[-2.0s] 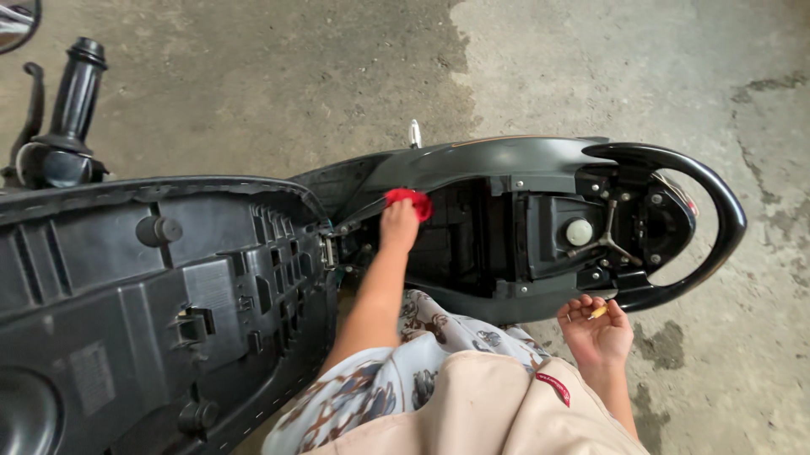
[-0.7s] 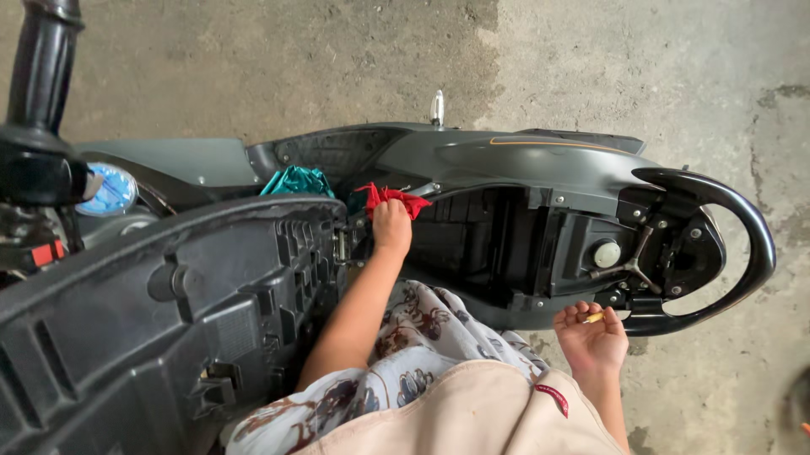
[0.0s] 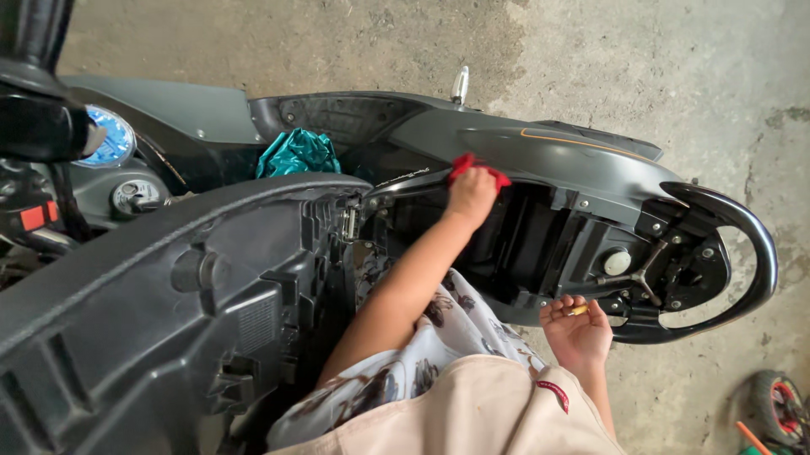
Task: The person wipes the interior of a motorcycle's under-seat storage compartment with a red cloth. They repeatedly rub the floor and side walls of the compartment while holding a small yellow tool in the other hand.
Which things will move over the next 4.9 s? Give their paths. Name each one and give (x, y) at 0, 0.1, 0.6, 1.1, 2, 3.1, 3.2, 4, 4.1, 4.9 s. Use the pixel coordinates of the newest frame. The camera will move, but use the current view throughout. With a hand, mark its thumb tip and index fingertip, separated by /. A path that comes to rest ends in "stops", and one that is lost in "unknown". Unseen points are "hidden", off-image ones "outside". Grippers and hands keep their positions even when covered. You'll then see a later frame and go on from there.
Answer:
red cloth: (478, 173) (453, 177) (463, 170) (479, 180) (410, 192) (437, 174) (460, 165) (388, 193) (389, 195) (388, 258)
small yellow stick-shaped tool: (577, 310) (577, 304) (584, 312) (589, 315) (585, 316) (583, 327) (581, 330) (576, 317) (577, 324) (573, 329)
left hand: (489, 183)/(487, 184) (461, 186)/(460, 187) (492, 183)/(488, 181) (483, 182)/(480, 181) (395, 179)/(395, 180) (449, 170)/(446, 174) (478, 166)/(476, 166) (387, 204)/(380, 197) (385, 207)/(381, 199) (383, 254)/(384, 251)
right hand: (592, 302)/(581, 305) (592, 297)/(580, 299) (598, 306)/(588, 308) (605, 307)/(594, 310) (601, 310)/(590, 313) (599, 324)/(587, 323) (597, 326)/(586, 325) (594, 310)/(580, 313) (595, 319)/(581, 322) (593, 323)/(578, 329)

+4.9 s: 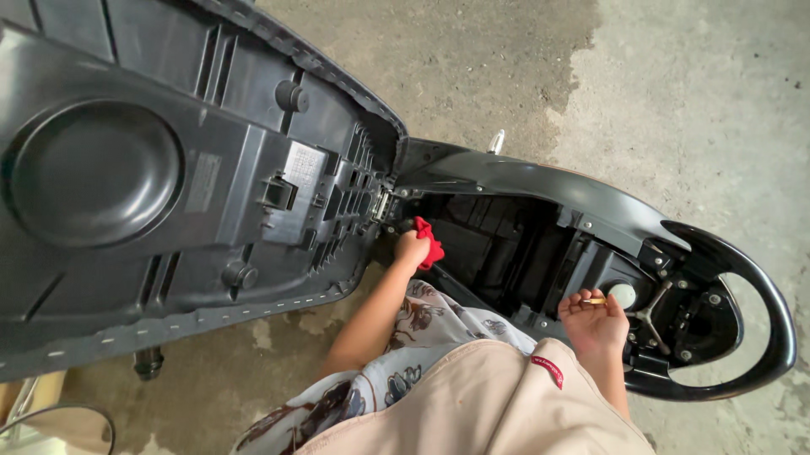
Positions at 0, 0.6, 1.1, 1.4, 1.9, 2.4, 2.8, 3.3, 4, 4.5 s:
red cloth: (429, 243) (429, 208) (461, 205) (467, 197) (482, 206) (480, 204) (510, 213) (565, 203) (544, 207) (581, 284)
small yellow stick-shaped tool: (592, 301) (600, 312) (633, 375) (621, 372) (626, 343) (634, 377) (643, 373) (642, 360) (632, 391) (593, 342)
left hand: (426, 236)/(427, 237) (427, 212)/(421, 201) (448, 197)/(450, 199) (464, 186)/(466, 184) (487, 189)/(483, 185) (468, 187)/(472, 180) (518, 224)/(522, 222) (587, 218)/(582, 209) (574, 215)/(558, 225) (573, 281)/(577, 285)
right hand: (610, 297)/(597, 297) (616, 309)/(602, 307) (650, 380)/(639, 370) (637, 377)/(626, 368) (644, 343)/(630, 336) (650, 380)/(637, 371) (659, 375)/(647, 367) (659, 360)/(646, 356) (649, 391)/(634, 386) (614, 328)/(606, 315)

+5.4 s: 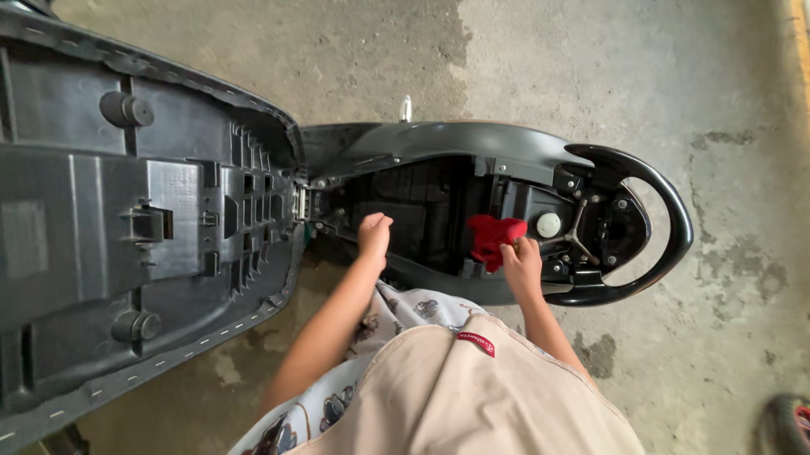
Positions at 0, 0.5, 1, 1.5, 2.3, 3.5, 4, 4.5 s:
red cloth: (492, 238) (483, 172) (468, 218) (473, 183) (470, 234) (474, 236) (439, 209) (438, 178)
left hand: (389, 219)/(386, 215) (401, 241)/(380, 222) (403, 246)/(386, 236) (402, 246)/(385, 236) (404, 244)/(387, 240) (404, 244)/(391, 236) (384, 239)/(367, 218) (387, 231)/(372, 215)
right hand: (503, 245)/(511, 246) (485, 186)/(487, 182) (482, 238)/(474, 225) (482, 204)/(477, 184) (488, 239)/(474, 227) (485, 245)/(476, 241) (452, 209)/(450, 201) (420, 185)/(428, 166)

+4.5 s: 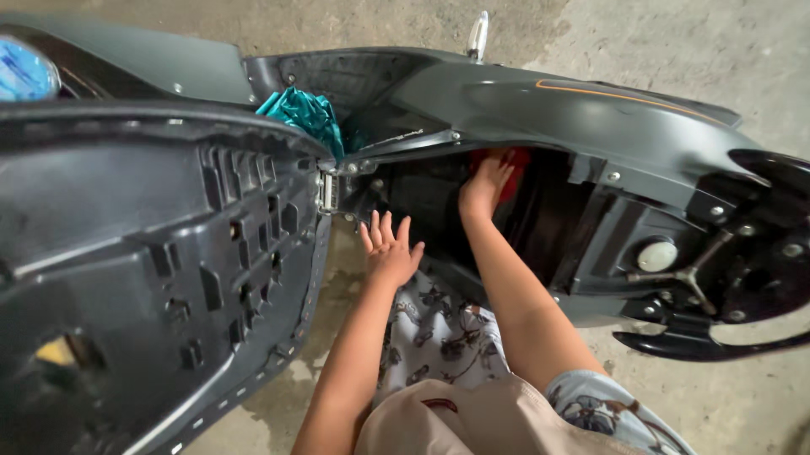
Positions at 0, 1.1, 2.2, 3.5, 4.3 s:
red cloth: (504, 171) (497, 173) (490, 167) (469, 174) (461, 182)
left hand: (422, 246)/(405, 218) (424, 248)/(410, 221) (425, 249)/(411, 225) (426, 254)/(411, 230) (428, 255)/(414, 232)
right hand: (477, 174)/(493, 150) (468, 185)/(473, 161) (509, 152)/(515, 147) (452, 193)/(446, 179) (438, 195)/(436, 184)

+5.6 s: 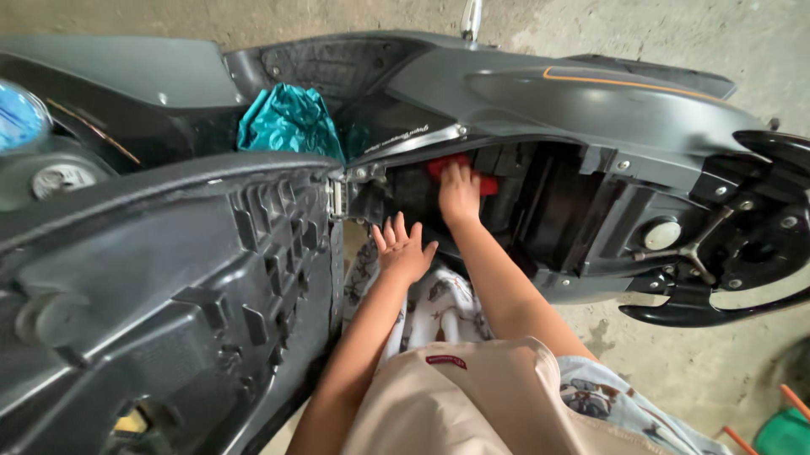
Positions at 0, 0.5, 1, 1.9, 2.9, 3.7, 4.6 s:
red cloth: (462, 173) (523, 174) (498, 197) (424, 190) (432, 210) (434, 208) (395, 183)
right hand: (445, 184)/(446, 174) (532, 187)/(533, 183) (495, 216)/(496, 208) (428, 178)/(432, 171) (424, 218)/(420, 218) (442, 200)/(441, 197) (368, 182)/(357, 173)

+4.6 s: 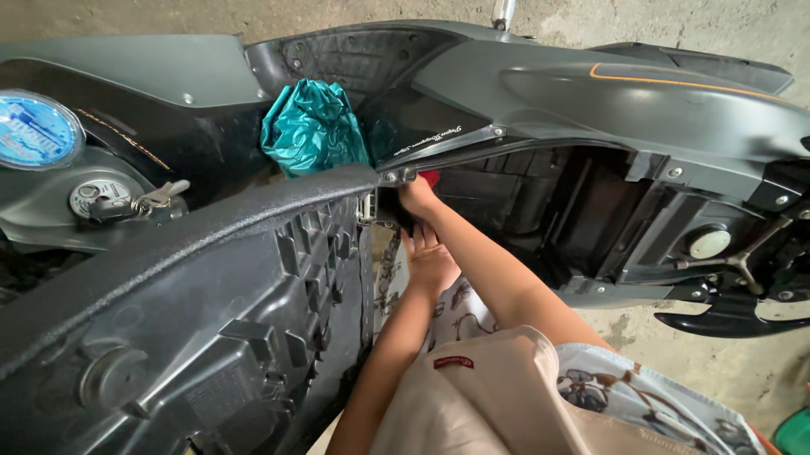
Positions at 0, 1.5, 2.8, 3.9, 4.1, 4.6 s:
red cloth: (427, 179) (371, 214) (459, 249) (515, 240) (540, 207) (609, 275)
left hand: (463, 250)/(440, 218) (402, 267)/(399, 259) (431, 234)/(442, 218) (563, 253)/(551, 252) (591, 216)/(572, 202) (611, 334)/(623, 317)
right hand: (398, 179)/(388, 170) (366, 231)/(366, 231) (635, 337)/(630, 329) (654, 378)/(652, 368) (666, 370)/(663, 359) (669, 392)/(665, 380)

